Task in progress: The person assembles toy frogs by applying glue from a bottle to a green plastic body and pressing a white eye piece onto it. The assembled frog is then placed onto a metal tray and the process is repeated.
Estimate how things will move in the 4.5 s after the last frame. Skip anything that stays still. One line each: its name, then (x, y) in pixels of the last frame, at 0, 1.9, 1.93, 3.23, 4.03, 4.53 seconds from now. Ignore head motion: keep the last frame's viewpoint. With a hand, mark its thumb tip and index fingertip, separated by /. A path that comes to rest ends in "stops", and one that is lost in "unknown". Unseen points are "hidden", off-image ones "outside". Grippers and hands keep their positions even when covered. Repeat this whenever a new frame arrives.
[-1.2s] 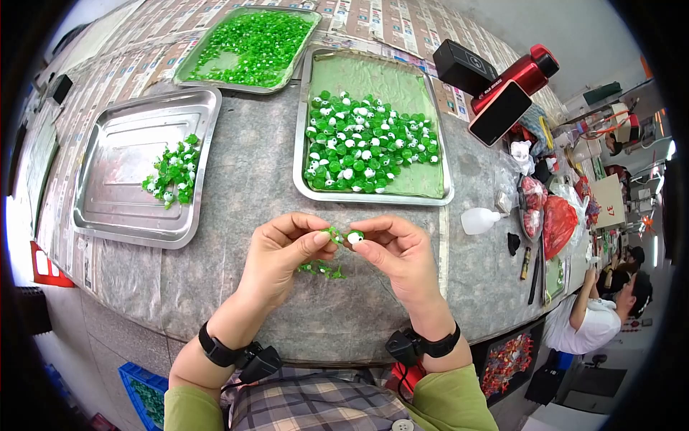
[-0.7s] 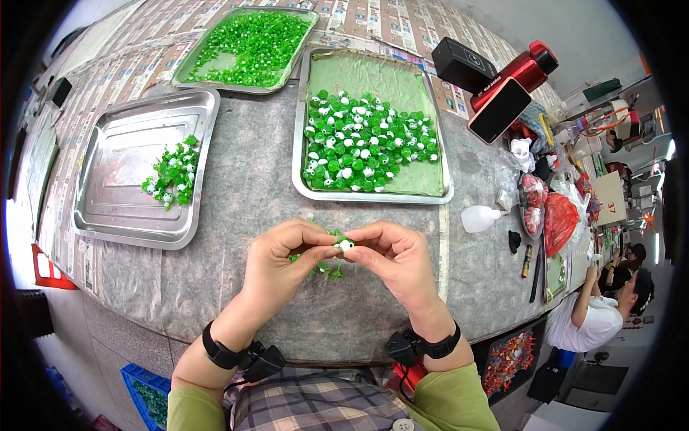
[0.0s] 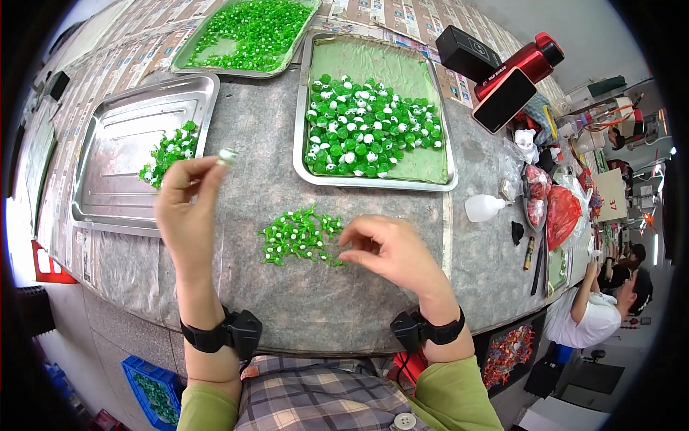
white plastic glue bottle: (483, 208) (441, 241) (438, 243) (433, 245) (494, 191) (484, 208)
green plastic frog body: hidden (333, 224) (333, 224) (332, 223) (321, 214) (320, 212)
left hand: (221, 172)/(215, 163) (316, 220)/(325, 213) (316, 220)/(325, 213) (319, 222)/(320, 211) (313, 216)/(313, 206) (311, 214)/(315, 205)
right hand: (349, 258)/(351, 242) (429, 276)/(464, 217) (424, 275)/(462, 218) (422, 268)/(458, 225) (488, 195)/(498, 181) (436, 184)/(443, 167)

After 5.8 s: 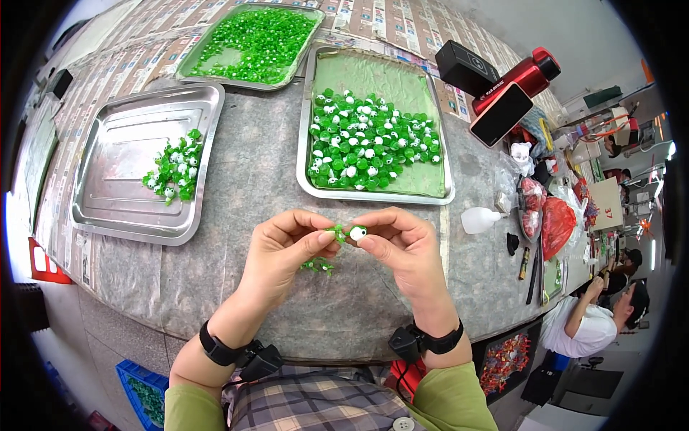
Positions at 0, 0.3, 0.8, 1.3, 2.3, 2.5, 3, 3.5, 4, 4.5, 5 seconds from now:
white plastic glue bottle: (479, 220) (479, 220) (479, 220) (479, 220) (480, 220) (494, 212) (458, 253) (428, 256) (430, 247) (429, 254) (492, 203)
green plastic frog body: (338, 233) (338, 238) (340, 245) (203, 166) hidden hidden hidden hidden hidden hidden hidden
white and green frog eye piece: (357, 233) (349, 235) (348, 243) (208, 163) hidden hidden hidden hidden hidden hidden hidden
green plastic frog body: hidden hidden hidden hidden (320, 223) (325, 229) (336, 237) (338, 238) (338, 235) (335, 236) (325, 229)
left hand: (324, 233)/(329, 224) (331, 240)/(331, 231) (335, 249)/(333, 241) (208, 173)/(197, 160) (312, 223)/(313, 215) (318, 228)/(321, 220) (322, 235)/(328, 231) (325, 236)/(330, 234) (323, 233)/(329, 238) (326, 235)/(326, 225) (321, 231)/(320, 221)
right hand: (359, 243)/(353, 224) (354, 244)/(350, 223) (354, 246)/(343, 228) (339, 259)/(344, 249) (484, 221)/(498, 212) (485, 214)/(492, 203) (452, 285)/(481, 226) (398, 284)/(447, 234) (408, 269)/(453, 228) (413, 275)/(449, 233) (486, 207)/(495, 193)

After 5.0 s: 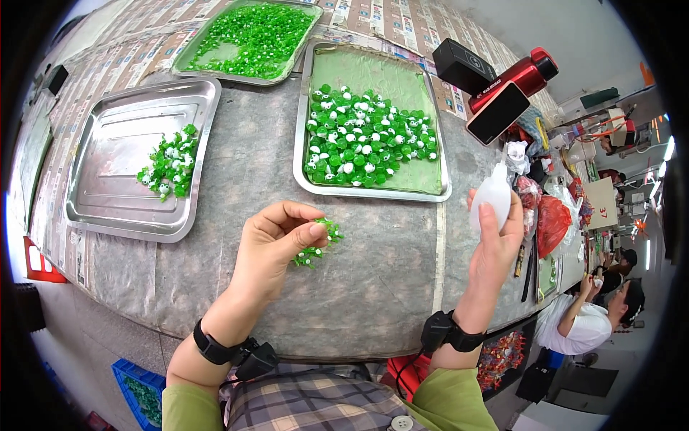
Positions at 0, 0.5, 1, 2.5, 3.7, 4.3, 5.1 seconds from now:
white plastic glue bottle: (491, 201) (475, 220) (475, 220) (475, 220) (475, 220) (475, 220) (473, 207)
green plastic frog body: (324, 225) (323, 220) (326, 225) (337, 239) (219, 159) (241, 149) (241, 149)
white and green frog eye piece: hidden hidden (401, 174) (347, 239) (219, 157) (241, 146) (241, 146)
left hand: (320, 227)/(319, 217) (318, 223)/(319, 214) (322, 225)/(323, 218) (332, 242)/(331, 235) (284, 204)/(282, 191) (319, 227)/(324, 215) (320, 225)/(323, 221)
right hand: (485, 205)/(493, 191) (493, 200)/(506, 193) (404, 185)/(411, 176) (353, 248)/(350, 233) (346, 236)/(353, 230) (434, 210)/(438, 204) (466, 207)/(470, 194)

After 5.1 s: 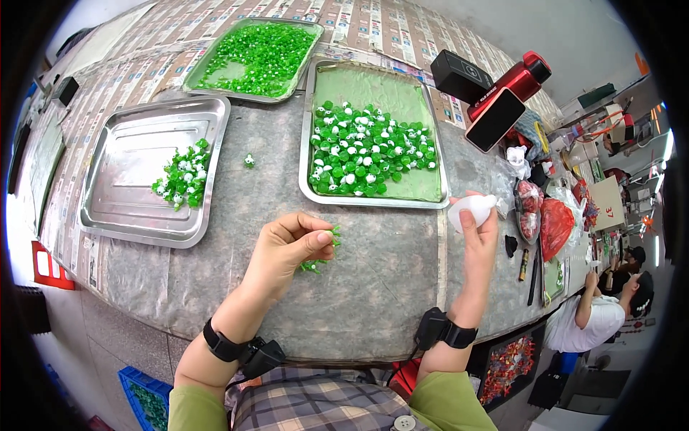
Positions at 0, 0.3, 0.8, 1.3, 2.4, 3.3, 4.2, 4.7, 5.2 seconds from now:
white plastic glue bottle: (470, 211) (442, 243) (427, 267) (432, 263) (455, 249) (479, 215) stops
green plastic frog body: (334, 233) (340, 243) (343, 249) (344, 246) hidden (336, 236) (338, 238) (340, 240) (345, 250)
left hand: (323, 231)/(327, 228) (331, 240)/(336, 235) (334, 244)/(337, 243) (334, 244)/(340, 245) unknown
right hand: (463, 212)/(467, 199) (433, 257)/(455, 228) (413, 289)/(443, 252) (420, 284)/(447, 247) (464, 257)/(471, 233) (386, 195)/(398, 188) (357, 252)/(351, 231) (359, 250)/(356, 231) (357, 253)/(348, 235)

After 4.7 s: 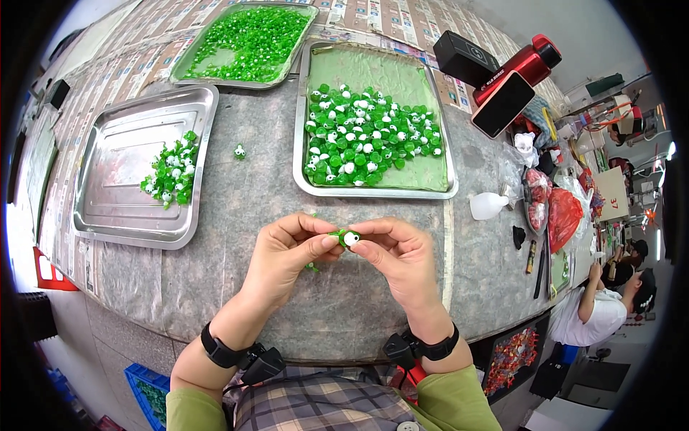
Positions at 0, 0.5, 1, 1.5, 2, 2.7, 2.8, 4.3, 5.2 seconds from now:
white plastic glue bottle: (487, 206) (487, 206) (487, 206) (487, 206) (487, 206) (487, 206) (487, 206) (361, 256) (392, 234)
green plastic frog body: (338, 236) (343, 248) (342, 244) (273, 190) (122, 168) stops
white and green frog eye piece: (351, 238) (351, 246) (350, 243) (278, 186) (123, 165) stops
left hand: (329, 236)/(332, 229) (338, 255)/(336, 244) (337, 253)/(332, 245) (269, 199)/(262, 192) (240, 157)/(238, 146) (315, 243)/(312, 233) (319, 247)/(317, 237) (328, 232)/(328, 225) (323, 234)/(320, 226)
right hand: (359, 248)/(355, 227) (357, 251)/(347, 230) (357, 246)/(346, 231) (380, 223)/(375, 195) (468, 200)/(464, 185) (544, 217)/(544, 205) (543, 216)/(543, 204) (346, 275)/(351, 228) (382, 252)/(389, 214)

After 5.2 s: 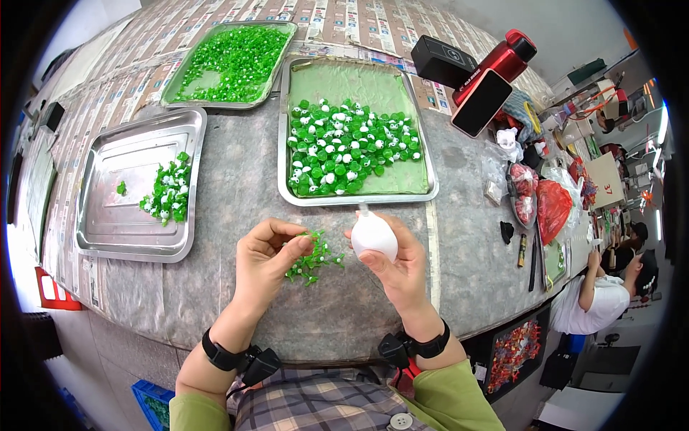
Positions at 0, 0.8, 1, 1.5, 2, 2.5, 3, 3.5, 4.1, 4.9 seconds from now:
white plastic glue bottle: (372, 237) (423, 280) (415, 278) (415, 274) (419, 269) (409, 270) (439, 241) (458, 213) stops
green plastic frog body: (311, 236) (332, 258) (333, 258) (333, 258) (333, 257) (327, 257) (323, 253) (318, 248) stops
small black cloth scrap: (506, 232) (506, 232) (506, 232) (506, 232) (506, 232) (506, 232) (506, 232) (506, 232) (508, 226) (422, 234)
left hand: (306, 241)/(304, 233) (315, 255)/(323, 251) (317, 256)/(324, 253) (317, 256)/(324, 256) (317, 255)/(322, 259) (315, 257)/(315, 245) (312, 254)/(313, 246) (312, 252)/(312, 251) (305, 244)/(304, 244) (310, 247)/(311, 246)
right hand: (360, 254)/(366, 219) (413, 319)/(440, 257) (397, 318)/(431, 255) (397, 314)/(430, 255) (414, 303)/(438, 250) (402, 305)/(429, 250) (445, 257)/(455, 234) (452, 215)/(464, 199) (507, 232)/(511, 225) (433, 252)/(429, 238)

